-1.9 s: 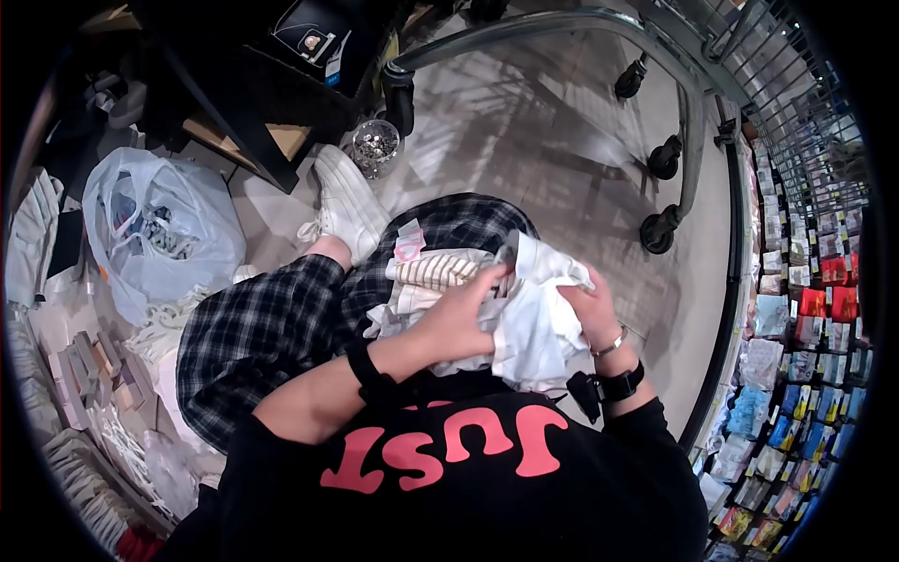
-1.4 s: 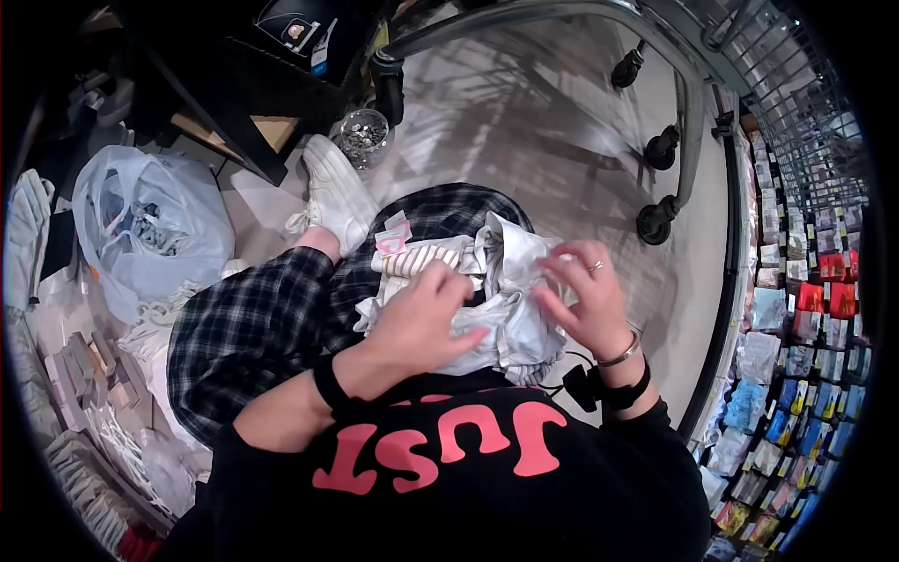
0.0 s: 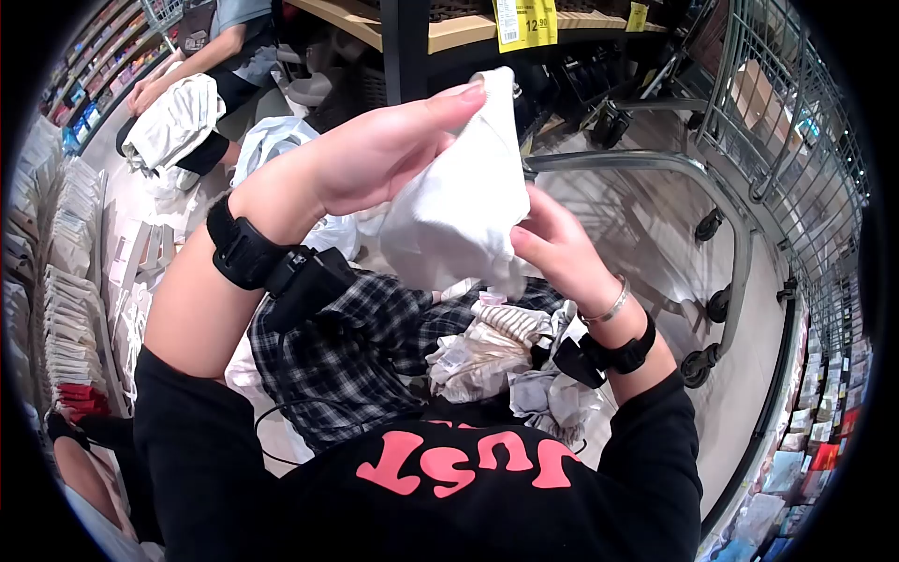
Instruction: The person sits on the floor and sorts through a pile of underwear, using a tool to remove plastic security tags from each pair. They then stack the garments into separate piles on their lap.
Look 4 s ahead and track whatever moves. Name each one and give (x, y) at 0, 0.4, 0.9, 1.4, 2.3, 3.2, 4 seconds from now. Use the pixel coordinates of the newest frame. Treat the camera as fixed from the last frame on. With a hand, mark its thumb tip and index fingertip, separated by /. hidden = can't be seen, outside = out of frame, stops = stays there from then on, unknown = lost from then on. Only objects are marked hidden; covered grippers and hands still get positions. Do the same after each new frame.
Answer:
white underwear with logo and bow: (461, 204) (453, 190) (467, 283) (581, 290) (551, 364) (516, 374) (508, 325)
left hand: (471, 88)/(501, 97) (436, 20)/(520, 91) (401, 315)/(426, 275) (484, 321)/(505, 225) (500, 394)/(518, 333) (520, 337)/(540, 325) (511, 240)/(502, 244)
right hand: (496, 234)/(488, 198) (520, 208)/(482, 212) (537, 268)/(525, 214) (722, 315)/(731, 267) (620, 349)/(625, 345) (534, 384)/(543, 365) (537, 282)/(549, 281)

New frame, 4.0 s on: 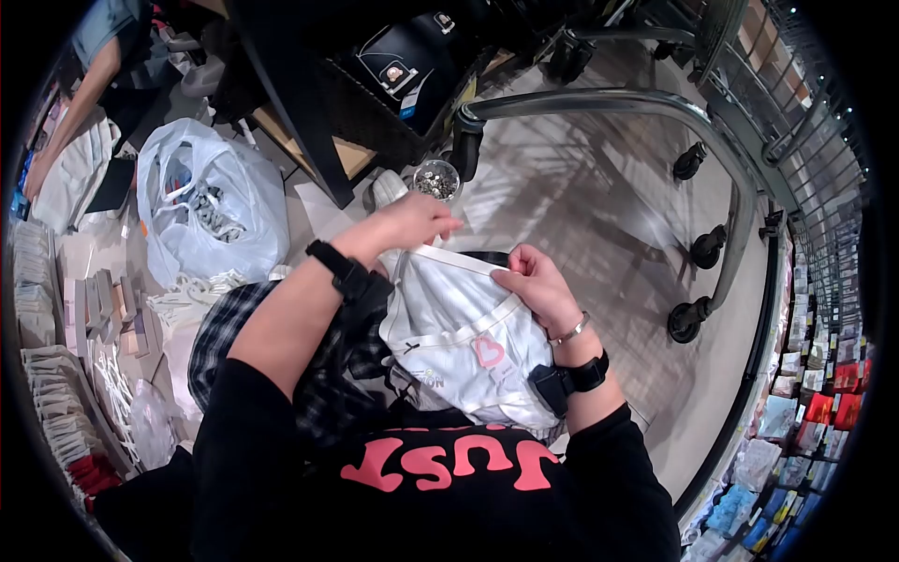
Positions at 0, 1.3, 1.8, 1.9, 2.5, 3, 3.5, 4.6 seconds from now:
white underwear with logo and bow: (464, 334) (476, 317) (469, 332) (466, 347) (461, 355) (460, 353) (460, 351) (451, 366)
left hand: (455, 224)/(445, 228) (445, 183)/(445, 185) (460, 299)/(460, 295) (466, 301)/(466, 299) (466, 313)/(466, 306) (465, 311)/(467, 303) (468, 304)/(467, 298) (458, 323)/(468, 317)
right hand: (495, 275)/(510, 272) (510, 269)/(506, 254) (517, 277)/(513, 266) (510, 289)/(506, 276) (507, 295)/(509, 282) (506, 296)/(507, 286) (504, 299)/(507, 289) (488, 338)/(476, 313)

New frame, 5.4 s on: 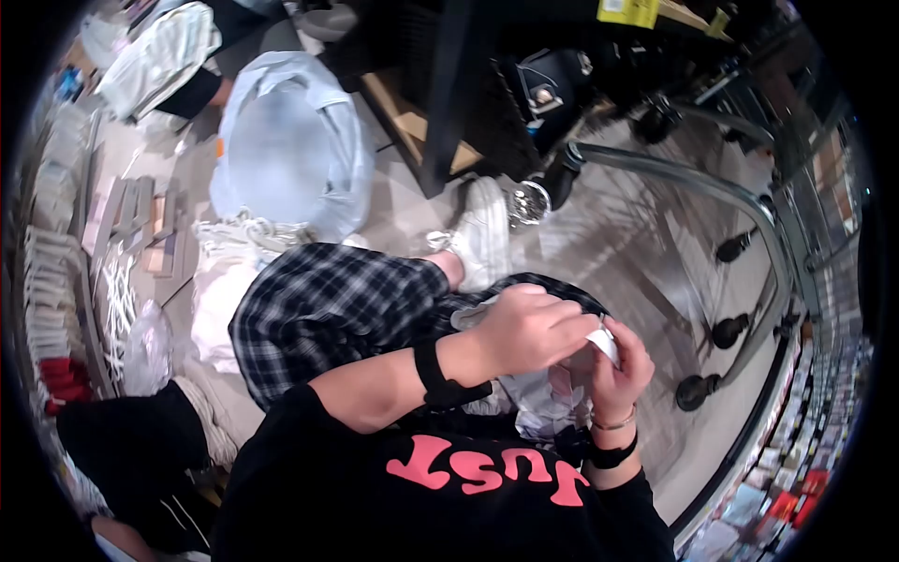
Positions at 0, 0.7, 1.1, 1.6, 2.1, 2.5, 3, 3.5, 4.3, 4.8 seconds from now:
white underwear with logo and bow: (541, 372) (520, 338) (520, 339) (521, 341) (517, 345) (512, 362) (512, 375) (514, 376) (538, 336) (357, 337)
gray plastic security tag: hidden hidden hidden hidden (365, 184) (510, 302) (517, 332) (520, 344) hidden hidden
left hand: (578, 341)/(591, 321) (314, 177)/(311, 171) (308, 180)/(312, 177) (310, 186)/(312, 182) (367, 202)/(386, 192) (507, 322)/(502, 299) (508, 350)/(510, 321) (510, 359)/(515, 338) (445, 299)/(470, 287) (128, 418)/(120, 400)
right hand: (593, 342)/(600, 323) (573, 348)/(568, 340) (570, 349)/(567, 338) (569, 354)/(567, 343) (564, 356)/(566, 348) (552, 369)/(555, 359) (527, 352)/(530, 343) (532, 351)/(526, 325) (640, 379)/(623, 365) (618, 365)/(596, 349)

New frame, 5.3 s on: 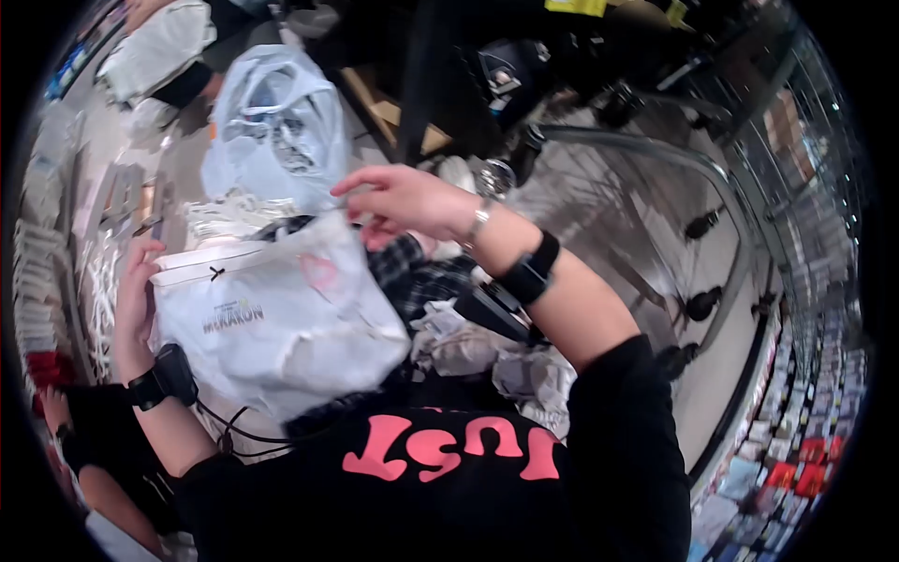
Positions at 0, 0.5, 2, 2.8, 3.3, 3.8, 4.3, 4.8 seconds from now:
white underwear with logo and bow: (281, 323) (428, 322) stops
bunch of cream and beige-striped underwear: (457, 340) (457, 340) (457, 340) (457, 340) (509, 386) (495, 373) (524, 272) (594, 277)
white underwear with pale yellow print: (537, 382) (537, 382) (537, 382) (537, 382) (592, 454) (597, 418) (576, 408) (578, 427)
left hand: (153, 265)/(160, 249) (146, 238)/(156, 207) (685, 250)/(685, 236) (555, 213)/(560, 210) (511, 425)/(530, 396) (501, 393)/(519, 380) (582, 255)/(576, 250) (689, 284)/(691, 206)
right hand: (347, 202)/(333, 199) (652, 344)/(648, 332) (525, 464)/(542, 466) (515, 464)/(520, 467) (584, 470)/(594, 438) (593, 409)/(604, 396) (569, 407)/(599, 384) (552, 449)/(551, 437)

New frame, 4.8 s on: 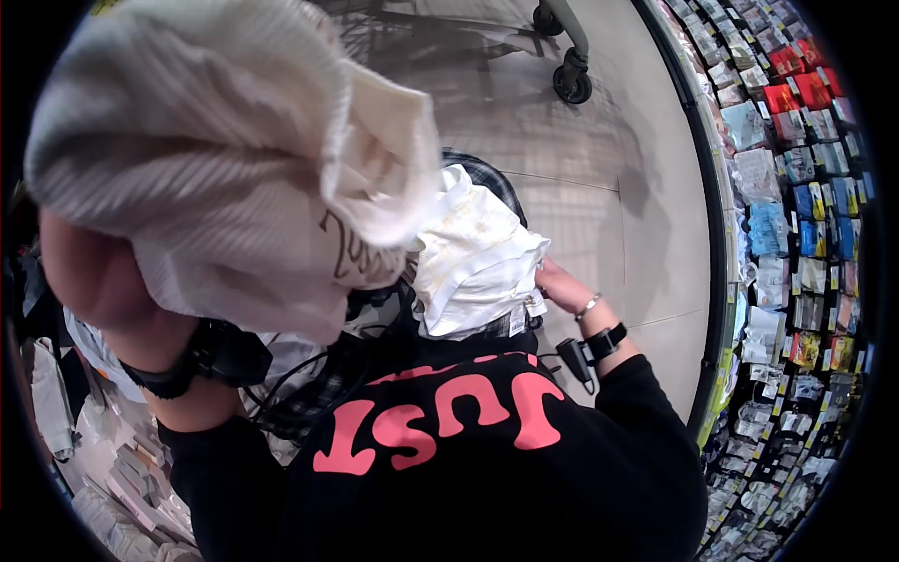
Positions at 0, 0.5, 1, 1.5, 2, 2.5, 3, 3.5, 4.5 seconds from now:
gray striped underwear: hidden (662, 227) (693, 214) (356, 203) (220, 156) (178, 234) hidden hidden (92, 113)
bunch of cream and beige-striped underwear: (239, 162) (226, 170) (448, 231) (403, 307) stops
left hand: (53, 206)/(103, 77) (50, 182)/(109, 67) (537, 331)/(559, 304) (353, 164)/(368, 152) (228, 189)/(248, 143) (210, 240)/(233, 112) (135, 95)/(140, 39) (425, 105)/(381, 46) (375, 83)/(383, 32)
right hand: (522, 269)/(516, 256) (677, 235)/(682, 223) (743, 217)/(722, 184) (485, 159)/(463, 188) (478, 76)/(452, 85) (351, 237)/(329, 178) (468, 92)/(450, 40) outside (374, 101)/(370, 74)

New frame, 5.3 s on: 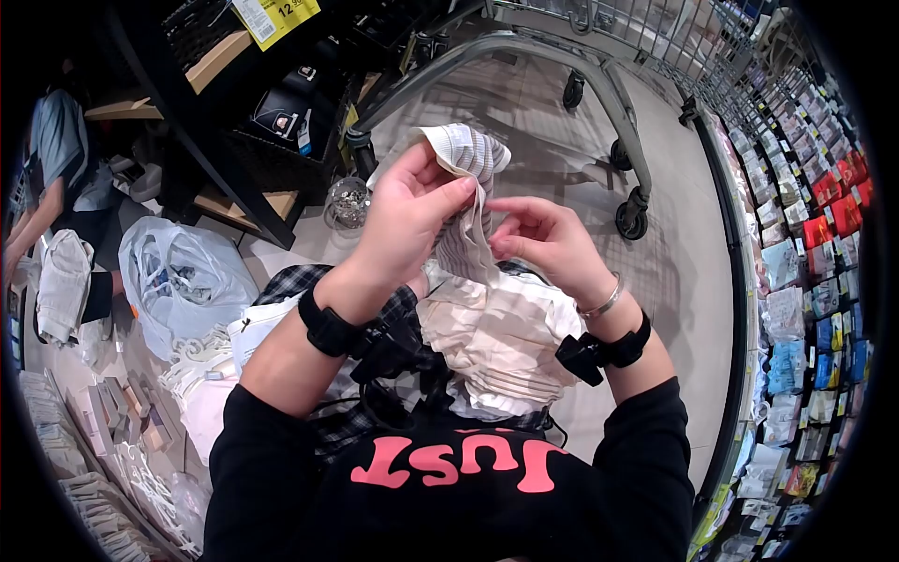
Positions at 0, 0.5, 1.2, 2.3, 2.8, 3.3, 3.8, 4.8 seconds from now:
gray striped underwear: (468, 200) (461, 182) (455, 251) (535, 242) (584, 303) (513, 327) (502, 324) (502, 324)
left hand: (470, 182)/(470, 140) (497, 230)/(472, 138) (440, 195)/(477, 195) (338, 162)/(390, 139) (448, 294)/(484, 287) (449, 318)/(471, 283) (358, 193)/(372, 175) (353, 200)/(348, 192)
right hand: (497, 251)/(487, 199) (480, 247)/(486, 201) (514, 253)/(488, 236) (723, 289)/(732, 271) (705, 355)/(711, 352) (647, 358)/(655, 325) (719, 445)/(718, 453) (696, 348)/(695, 352)

